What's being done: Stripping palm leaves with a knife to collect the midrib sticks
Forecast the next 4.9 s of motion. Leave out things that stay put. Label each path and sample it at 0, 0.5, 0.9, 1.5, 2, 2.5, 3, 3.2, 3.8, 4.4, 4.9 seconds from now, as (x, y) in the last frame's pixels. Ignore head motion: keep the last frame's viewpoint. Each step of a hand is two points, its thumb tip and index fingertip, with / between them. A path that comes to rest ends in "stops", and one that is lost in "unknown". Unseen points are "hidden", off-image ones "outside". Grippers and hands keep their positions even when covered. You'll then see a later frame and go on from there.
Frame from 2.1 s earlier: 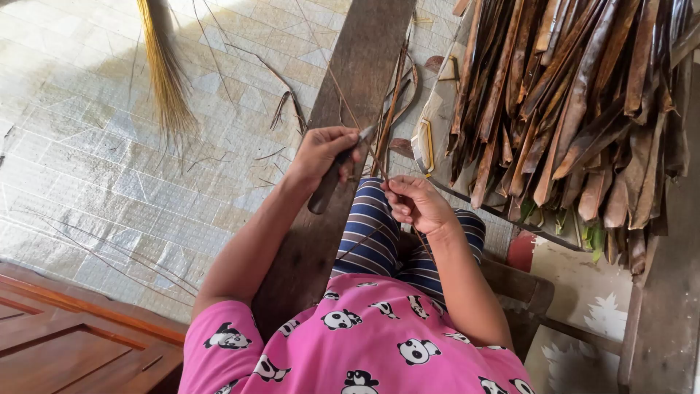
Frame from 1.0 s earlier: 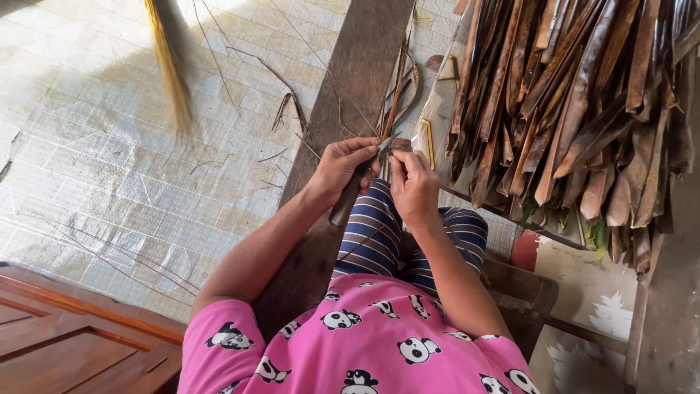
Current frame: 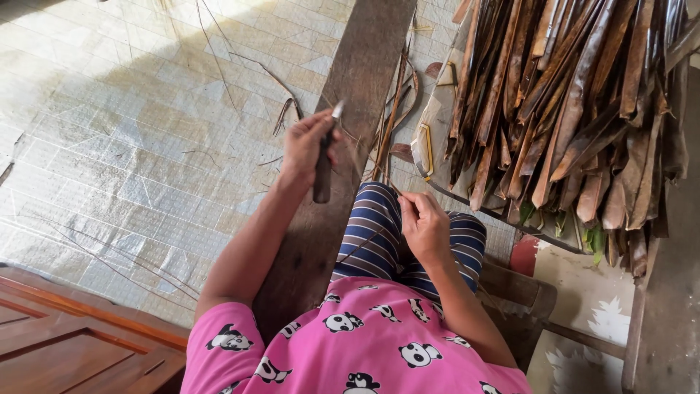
small knife with dark handle: (326, 153) (352, 181) (345, 174) (343, 177) (343, 173) (326, 155) (349, 184) (349, 184) (347, 175) (347, 172) (356, 183)
thin palm leaf midrib: (342, 125) (371, 133) (360, 125) (363, 124) (358, 126) (344, 129) (369, 132) (368, 129) (365, 119) (360, 125) (376, 119)
left hand: (330, 117)/(334, 111) (372, 151)/(380, 141) (363, 142)/(368, 136) (361, 146)/(367, 136) (361, 144)/(365, 140) (330, 119)/(336, 114) (371, 155)/(378, 146) (370, 154)/(374, 149) (360, 144)/(364, 134) (360, 139)/(364, 135) (379, 152)/(383, 146)
right hand: (400, 197)/(400, 196) (397, 165)/(400, 163) (392, 168)/(393, 165) (394, 169)/(393, 168) (389, 171)/(387, 172) (400, 193)/(396, 195) (398, 169)/(393, 174) (394, 169)/(390, 175) (402, 180)/(398, 186) (407, 191)/(399, 198) (407, 188)/(403, 188)

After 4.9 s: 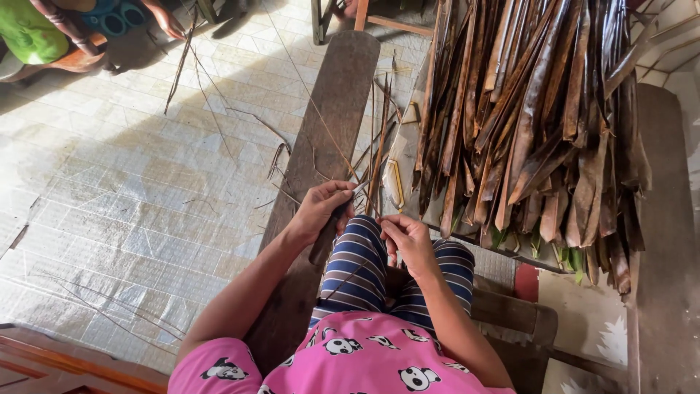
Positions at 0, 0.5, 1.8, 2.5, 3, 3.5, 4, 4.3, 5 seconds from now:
small knife with dark handle: (331, 222) (336, 231) (304, 210) (301, 212) (305, 204) (308, 207) (310, 210) stops
thin palm leaf midrib: (346, 162) (345, 166) (308, 163) (307, 169) (306, 161) (312, 163) (313, 162) stops
left hand: (351, 192)/(354, 186) (352, 200)/(355, 197) (308, 177)/(315, 172) (305, 177)/(311, 172) (309, 175)/(313, 171) (315, 178)/(319, 174) (319, 180)/(324, 176) stops
right hand: (381, 223)/(377, 224) (373, 218)/(369, 216) (323, 269)/(308, 260) (322, 173)/(315, 138) (357, 139)/(356, 134) (360, 138)/(358, 130) (369, 141)/(366, 125) (357, 145)/(363, 167) (336, 204)/(341, 223)

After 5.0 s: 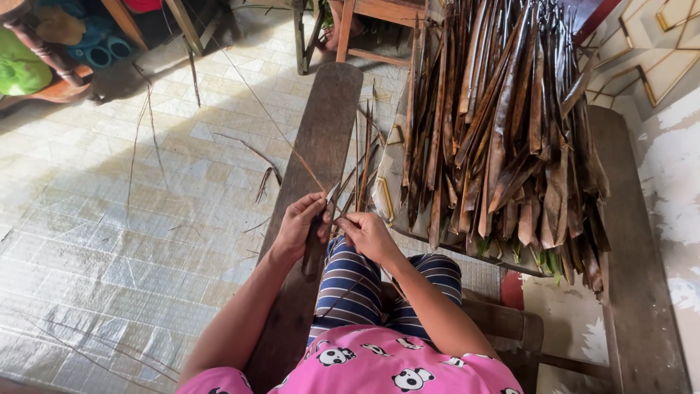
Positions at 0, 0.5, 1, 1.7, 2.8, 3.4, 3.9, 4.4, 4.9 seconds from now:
small knife with dark handle: (316, 230) (306, 222) (311, 216) (323, 233) (322, 236) (323, 239) (318, 238) (317, 236) (299, 223)
thin palm leaf midrib: (319, 184) (346, 165) (341, 157) (319, 174) (319, 180) (317, 183) (319, 181) (318, 180) (304, 183)
left hand: (324, 199)/(328, 196) (311, 192)/(310, 202) (312, 194)/(321, 190) (329, 205)/(332, 195) (328, 208)/(331, 198) (331, 208)/(332, 202) (329, 207)/(331, 202) (330, 208)/(331, 204) (307, 195)/(309, 190)
right hand: (337, 220)/(342, 239) (356, 201)/(348, 208) (353, 199)/(344, 204) (340, 210)/(337, 213) (343, 216)/(342, 206) (343, 218)/(341, 209) (341, 215)/(336, 213) (343, 217)/(339, 213) (339, 228)/(333, 226)

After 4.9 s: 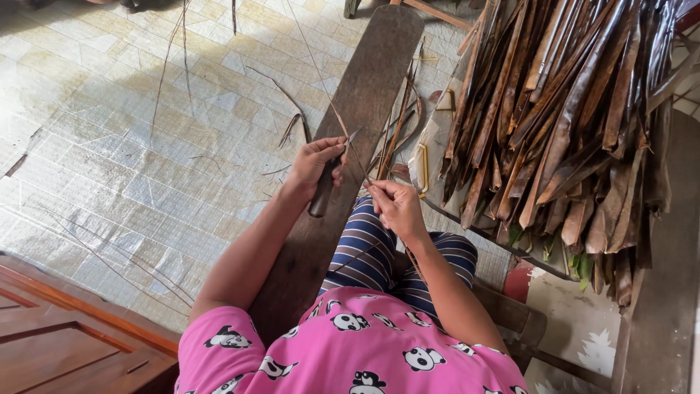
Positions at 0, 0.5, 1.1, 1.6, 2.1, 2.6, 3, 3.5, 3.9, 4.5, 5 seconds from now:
small knife with dark handle: (330, 173) (298, 150) (345, 183) (344, 186) (345, 183) (331, 173) (315, 165) (329, 173) (346, 188) (341, 190) (340, 188)
thin palm leaf midrib: (345, 131) (336, 135) (357, 129) (349, 133) (348, 131) (339, 134) (326, 136) (359, 130) (354, 132) stops
left hand: (345, 145)/(347, 140) (293, 120)/(292, 111) (360, 158)/(363, 150) (362, 160)/(362, 153) (359, 160)/(361, 154) (343, 148)/(344, 144) (323, 136)/(325, 133) (338, 145)/(336, 133) (363, 164)/(366, 155) stops
right hand: (372, 187)/(366, 184) (376, 196)/(370, 193) (374, 167)/(371, 158) (370, 174)/(372, 161) (370, 172)/(370, 162) (366, 184)/(366, 174) (370, 195)/(369, 186) (379, 177)/(380, 169) (376, 177)/(374, 168) stops

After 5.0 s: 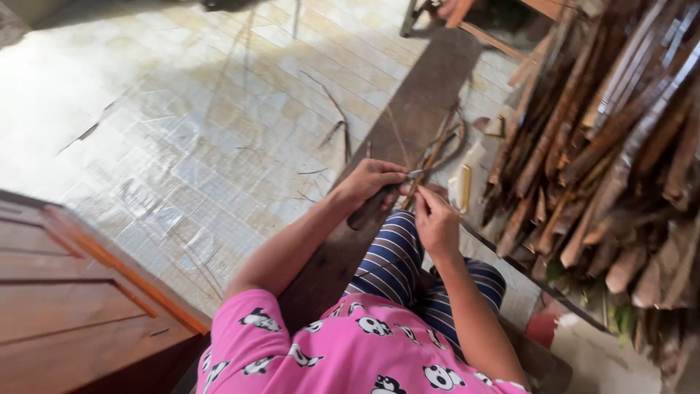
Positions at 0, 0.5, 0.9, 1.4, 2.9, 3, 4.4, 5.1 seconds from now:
small knife with dark handle: (381, 196) (362, 176) (369, 182) (378, 194) (364, 177) (362, 170) (364, 180) (382, 200)
thin palm leaf midrib: (401, 147) (388, 153) (405, 150) (401, 145) (387, 145) (387, 148) (391, 151) (406, 148)
left hand: (404, 178)/(410, 172) (381, 150)/(382, 144) (387, 155)/(393, 146) (400, 175)/(405, 169) (381, 150)/(384, 144) (373, 142)/(376, 137) (381, 155)/(386, 149) (406, 179)/(411, 172)
right hand: (418, 193)/(417, 185) (413, 212)/(412, 206) (421, 205)/(421, 200) (419, 200)/(414, 194) (418, 208)/(418, 198) (419, 210)/(419, 201) (416, 217)/(414, 209) (422, 199)/(416, 195)

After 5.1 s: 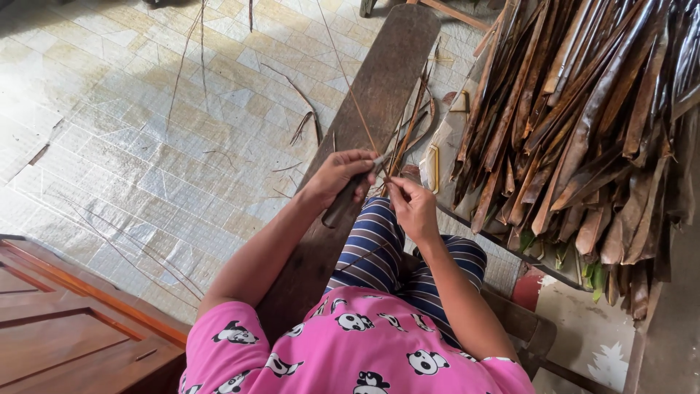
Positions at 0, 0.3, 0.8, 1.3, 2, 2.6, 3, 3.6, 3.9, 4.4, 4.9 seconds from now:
small knife with dark handle: (351, 188) (343, 167) (364, 196) (362, 193) (360, 193) (333, 170) (313, 148) (353, 182) (351, 180) (336, 167) (305, 140)
thin palm leaf midrib: (369, 132) (360, 137) (373, 134) (372, 134) (372, 135) (355, 137) (344, 139) (361, 126) (357, 124) (348, 126) (341, 128)
left hand: (372, 164)/(377, 156) (353, 140)/(357, 130) (382, 170)/(385, 166) (382, 170)/(383, 168) (380, 170)/(384, 169) (350, 143)/(353, 138) (319, 121)/(320, 115) (372, 157)/(375, 148) (370, 155)/(372, 150) (351, 139)/(352, 135) (305, 112)/(308, 109)
right hand: (390, 183)/(384, 180) (392, 206)/(386, 204) (390, 177)/(390, 174) (387, 180)/(382, 182) (389, 180)/(382, 181) (381, 194)/(375, 193) (384, 202)/(379, 201) (380, 160)/(381, 156) (376, 163)/(378, 156) (376, 176)/(377, 166) (383, 189)/(383, 183)

